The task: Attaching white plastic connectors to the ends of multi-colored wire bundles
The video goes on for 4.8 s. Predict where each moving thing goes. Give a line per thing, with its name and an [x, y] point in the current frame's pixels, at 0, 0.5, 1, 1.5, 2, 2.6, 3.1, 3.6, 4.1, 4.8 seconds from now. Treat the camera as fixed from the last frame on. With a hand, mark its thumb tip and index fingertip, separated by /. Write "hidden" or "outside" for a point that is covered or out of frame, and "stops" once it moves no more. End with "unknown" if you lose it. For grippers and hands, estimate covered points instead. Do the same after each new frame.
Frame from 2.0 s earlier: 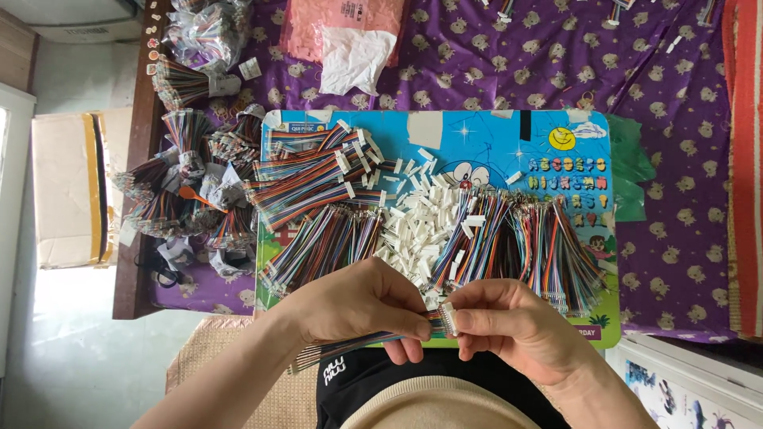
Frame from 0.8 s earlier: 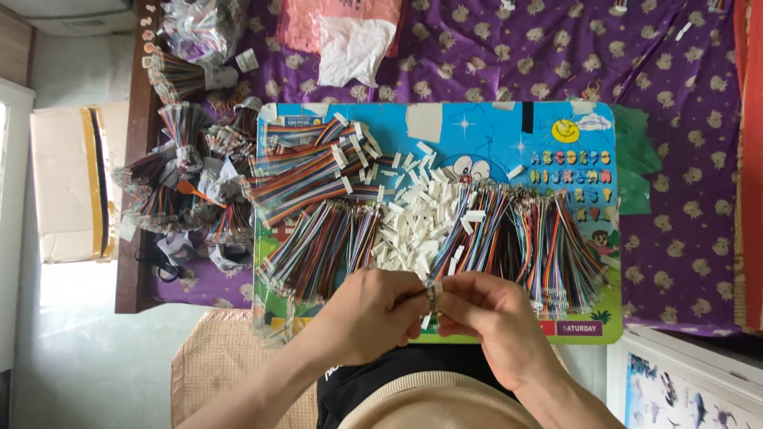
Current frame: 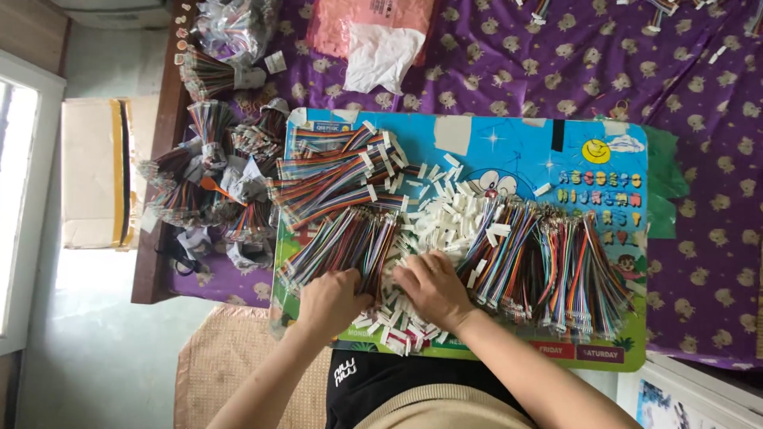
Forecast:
multi-colored wire bundle: hidden [362, 282] [399, 275] [421, 244] [411, 255] [435, 336] [432, 339] [414, 330] [412, 343] [387, 348]
handful of white plastic connectors: [426, 272] [435, 275] [435, 328] [476, 344] [485, 341] [523, 321] [516, 313] [503, 308] [499, 320] [516, 335]
left hand: [370, 295]/[353, 295] [351, 283]/[356, 294] [394, 302]/[416, 255] [440, 311]/[444, 320] [443, 298]/[448, 313] [481, 310]/[478, 317] [478, 310]/[476, 322] [455, 300]/[462, 309] [464, 325]/[465, 338] [453, 350]/[450, 360]
right hand: [405, 277]/[398, 272] [428, 239]/[417, 258] [398, 290]/[407, 324] [441, 325]/[433, 327] [442, 322]/[445, 339] [495, 272]/[462, 274] [466, 277]/[458, 288] [484, 293]/[472, 276] [468, 327]/[456, 298] [478, 328]/[468, 314]

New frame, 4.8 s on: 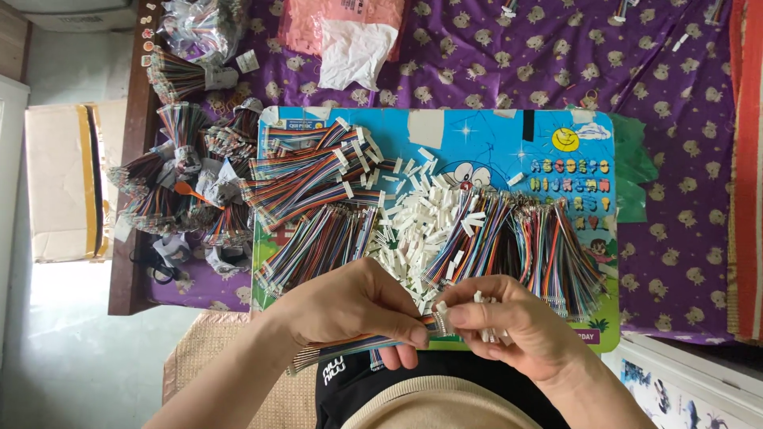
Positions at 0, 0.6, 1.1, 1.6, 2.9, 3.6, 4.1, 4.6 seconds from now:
multi-colored wire bundle: [364, 342] [365, 338] [361, 338] [362, 337] [363, 336] [366, 323] [356, 301] [321, 199]
handful of white plastic connectors: [490, 322] [490, 321] [488, 320] [490, 318] [483, 317] [485, 314] [473, 298] [459, 321]
left hand: [426, 340]/[424, 350] [430, 339]/[423, 349] [428, 330]/[418, 343] [431, 328]/[421, 344] [435, 323]/[426, 334] [433, 316]/[415, 341] [416, 282]/[402, 302] [372, 322]/[365, 334]
right hand: [453, 318]/[444, 305] [454, 323]/[445, 307] [448, 319]/[449, 306] [448, 322]/[450, 314] [440, 316]/[441, 310] [441, 315]/[439, 310] [430, 291]/[430, 290] [437, 299]/[423, 307]

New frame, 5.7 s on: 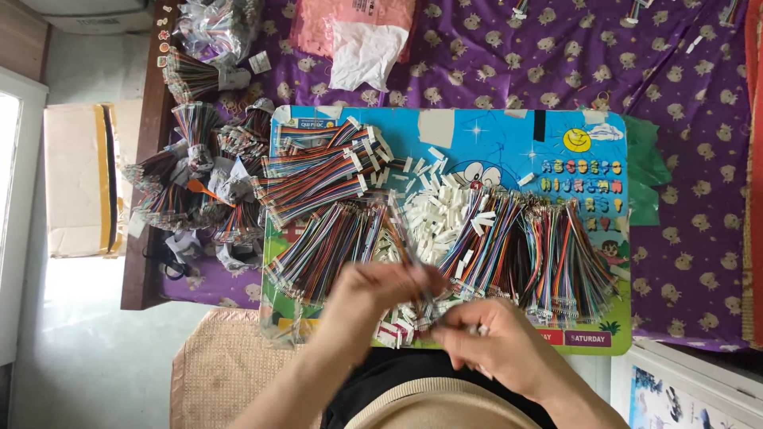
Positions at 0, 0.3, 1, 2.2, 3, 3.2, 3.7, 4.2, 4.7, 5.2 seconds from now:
multi-colored wire bundle: [408, 256] [409, 309] [410, 340] [397, 316] [387, 346] [367, 345] [366, 340] [366, 339] [364, 330] [368, 320]
handful of white plastic connectors: [477, 332] [485, 345] [484, 314] [484, 305] [483, 323] [489, 329] [491, 327] [493, 327] [492, 324] [488, 315]
left hand: [427, 278]/[443, 284] [415, 254]/[427, 268] [449, 300]/[442, 320] [434, 283]/[443, 293] [439, 340]/[439, 354] [425, 342]/[423, 350] [428, 340]/[422, 355] [428, 339]/[419, 352] [426, 331]/[421, 344] [431, 321]/[427, 340]
right hand: [436, 340]/[429, 349] [440, 356]/[423, 348] [450, 275]/[437, 281] [476, 270]/[447, 274] [446, 317]/[436, 310] [454, 326]/[445, 314] [453, 328]/[447, 318] [450, 332]/[447, 321] [448, 329]/[448, 324] [439, 317]/[439, 317]

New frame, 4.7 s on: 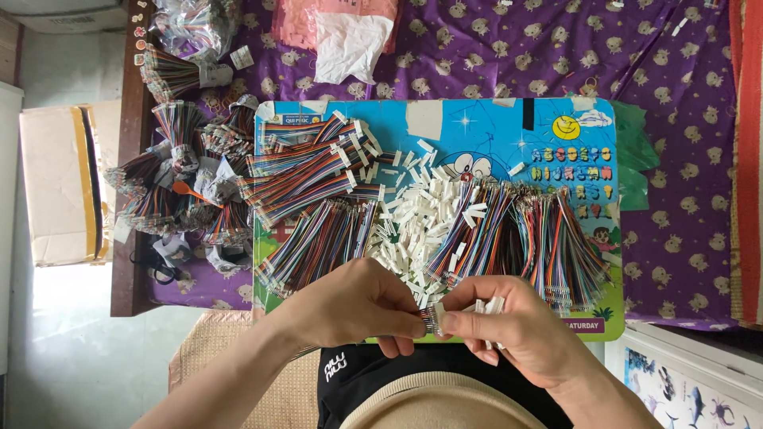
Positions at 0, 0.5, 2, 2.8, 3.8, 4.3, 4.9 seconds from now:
multi-colored wire bundle: [358, 332] [361, 323] [310, 199] stops
multi-colored wire bundle: hidden hidden [358, 249] [409, 236] [399, 343] [398, 338] [407, 327]
handful of white plastic connectors: [489, 318] [484, 310] [466, 307] [463, 325] [493, 306] [492, 317] [493, 315]
left hand: [421, 329]/[417, 342] [426, 318]/[423, 338] [347, 264]/[346, 279] [428, 297]/[435, 332] [456, 307]/[449, 320] [447, 306]/[454, 318] [445, 295]/[456, 298]
right hand: [444, 325]/[444, 320] [434, 313]/[435, 313] [448, 278]/[430, 273] [425, 313]/[432, 333] [446, 285]/[431, 274] [458, 276]/[461, 303] [464, 270]/[483, 306]

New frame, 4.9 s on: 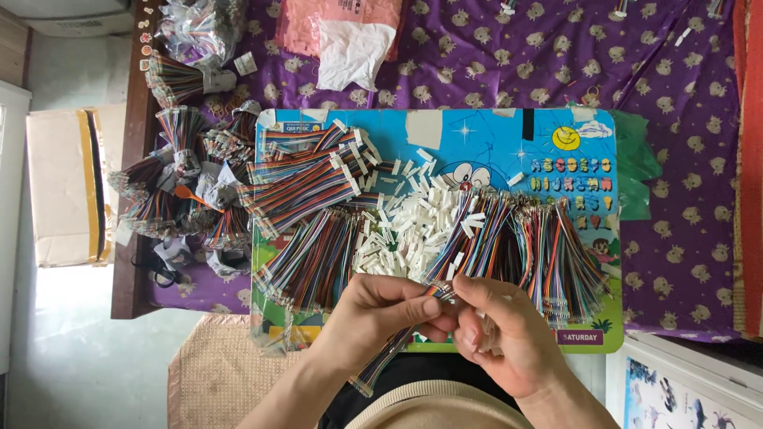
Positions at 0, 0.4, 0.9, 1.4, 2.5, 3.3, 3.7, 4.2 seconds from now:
multi-colored wire bundle: [399, 340] [395, 343] [389, 346] [388, 343] [384, 338] [357, 363] [352, 359] [354, 356]
handful of white plastic connectors: [486, 328] [481, 333] [475, 340] [476, 336] [472, 313] [472, 334] [469, 331] [472, 325]
left hand: [438, 308]/[449, 311] [435, 312]/[445, 316] [427, 315]/[436, 321] [435, 316]/[440, 317] [422, 328]/[431, 335] [410, 357]/[411, 364] [409, 353]/[406, 365] [415, 349]/[408, 361]
right hand: [458, 282]/[476, 319] [453, 289]/[470, 317] [450, 290]/[467, 334] [445, 293]/[439, 305] [444, 322]/[442, 301] [441, 344]/[432, 327] [440, 341]/[428, 327] [436, 339]/[431, 327]

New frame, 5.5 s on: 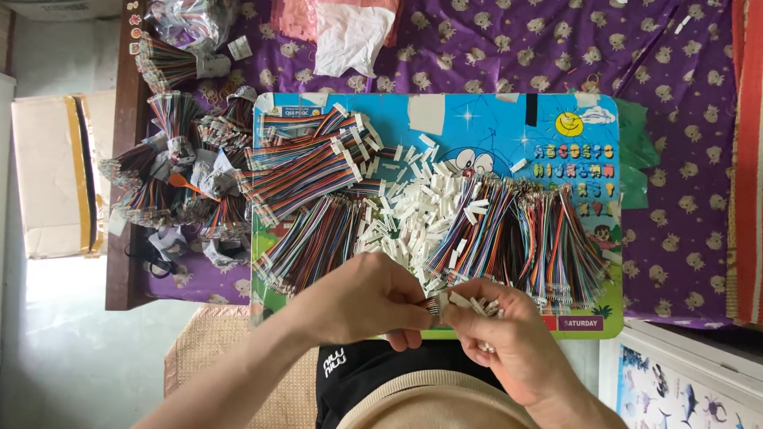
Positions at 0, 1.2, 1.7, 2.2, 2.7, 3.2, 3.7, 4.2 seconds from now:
multi-colored wire bundle: [360, 330] [364, 314] [312, 196] stops
multi-colored wire bundle: hidden hidden hidden [377, 259] [414, 260] [428, 248] [420, 289] [429, 336]
handful of white plastic connectors: [479, 313] [467, 296] [483, 299] [445, 329] [483, 338] [482, 319] [480, 337] [487, 301]
left hand: [429, 319]/[415, 338] [420, 297]/[404, 311] [340, 198]/[327, 221] [376, 274]/[377, 285] [425, 280]/[425, 285] [446, 289]/[457, 286] [408, 220]/[426, 215] [471, 302]/[470, 310]
right hand: [447, 319]/[452, 302] [437, 305]/[435, 286] [465, 266]/[451, 265] [412, 303]/[414, 325] [476, 302]/[465, 335] [443, 320]/[440, 323] [434, 345]/[452, 366] [471, 270]/[457, 261]

